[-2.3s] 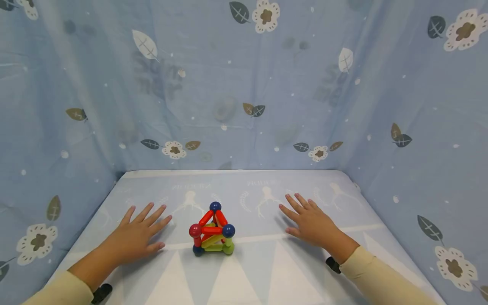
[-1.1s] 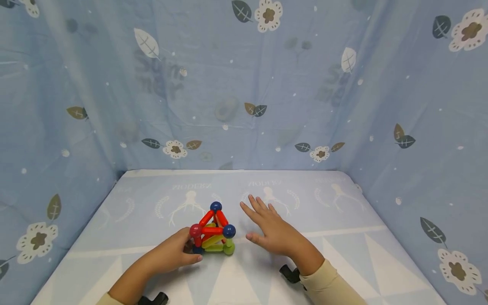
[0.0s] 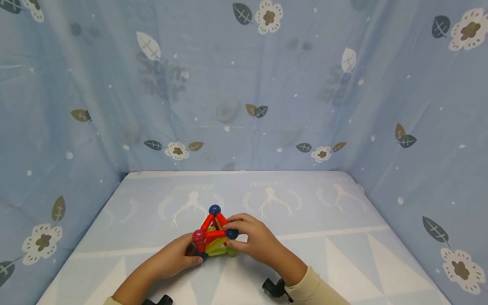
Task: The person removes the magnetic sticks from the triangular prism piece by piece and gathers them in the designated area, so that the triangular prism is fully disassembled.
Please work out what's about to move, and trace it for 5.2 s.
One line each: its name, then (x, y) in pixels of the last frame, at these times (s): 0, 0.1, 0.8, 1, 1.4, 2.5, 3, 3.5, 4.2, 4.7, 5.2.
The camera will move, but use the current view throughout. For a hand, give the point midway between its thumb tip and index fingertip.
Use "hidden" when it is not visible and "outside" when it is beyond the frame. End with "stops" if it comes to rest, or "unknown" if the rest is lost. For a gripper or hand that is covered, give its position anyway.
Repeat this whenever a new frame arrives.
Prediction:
dark blue magnetic ball: (232, 233) (232, 233) (230, 230) (231, 230) (232, 229) (249, 213) (267, 205) (267, 209) stops
right hand: (223, 237) (223, 236) (220, 233) (220, 232) (221, 231) (241, 213) (261, 203) (262, 207) (263, 205) (236, 223) (224, 242)

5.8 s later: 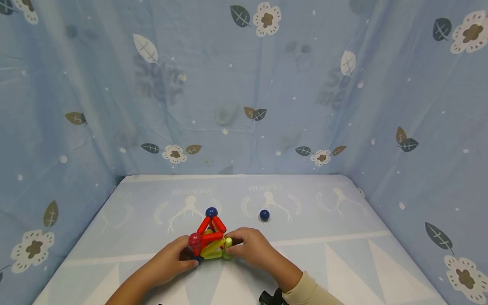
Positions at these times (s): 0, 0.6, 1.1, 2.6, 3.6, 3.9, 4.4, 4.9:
short lime green magnetic stick: (228, 243) (241, 233) (269, 220) (295, 214) stops
right hand: (221, 248) (236, 237) (265, 223) (291, 217) (254, 222) (235, 234) (223, 239) (215, 238)

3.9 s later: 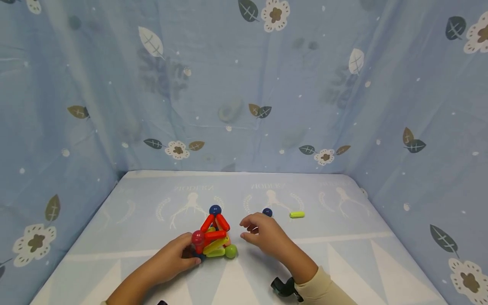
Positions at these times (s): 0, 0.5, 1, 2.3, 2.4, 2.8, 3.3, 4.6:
short red magnetic stick: (216, 236) (216, 236) (216, 235) (210, 240) (210, 240) (214, 238) (214, 238) (273, 211)
right hand: (238, 232) (226, 237) (219, 236) (210, 244) (210, 243) (213, 241) (217, 238) (271, 212)

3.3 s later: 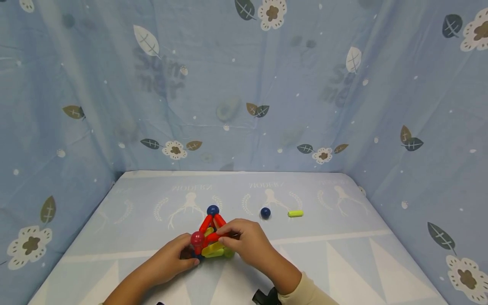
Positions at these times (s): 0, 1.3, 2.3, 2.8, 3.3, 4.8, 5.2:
short red magnetic stick: (212, 238) (271, 210) (306, 203) (318, 207) (308, 207) (294, 208) (294, 208)
right hand: (215, 238) (269, 211) (306, 202) (319, 205) (311, 206) (298, 206) (297, 202)

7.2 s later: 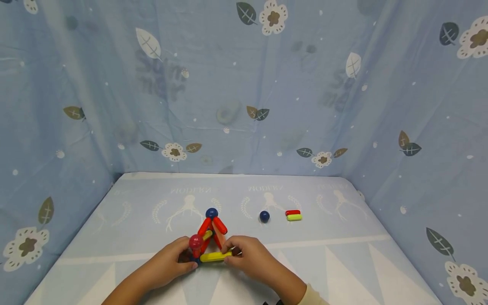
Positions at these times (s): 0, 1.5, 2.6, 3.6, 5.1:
long yellow magnetic stick: (216, 257) (271, 226) (315, 217) (324, 217) hidden
right hand: (221, 259) (277, 225) (323, 214) (331, 214) (303, 208)

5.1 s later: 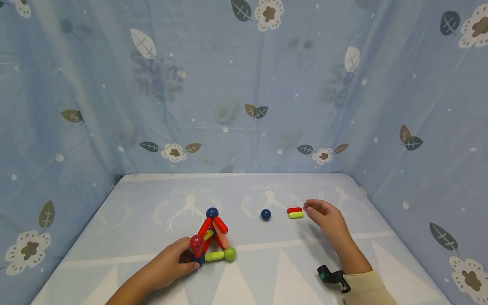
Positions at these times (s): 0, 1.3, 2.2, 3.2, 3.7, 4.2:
short red magnetic stick: (221, 225) (221, 225) (223, 223) (262, 220) (283, 223) (298, 225)
right hand: (304, 206) (231, 228) (221, 226) (262, 222) (284, 223) (299, 225)

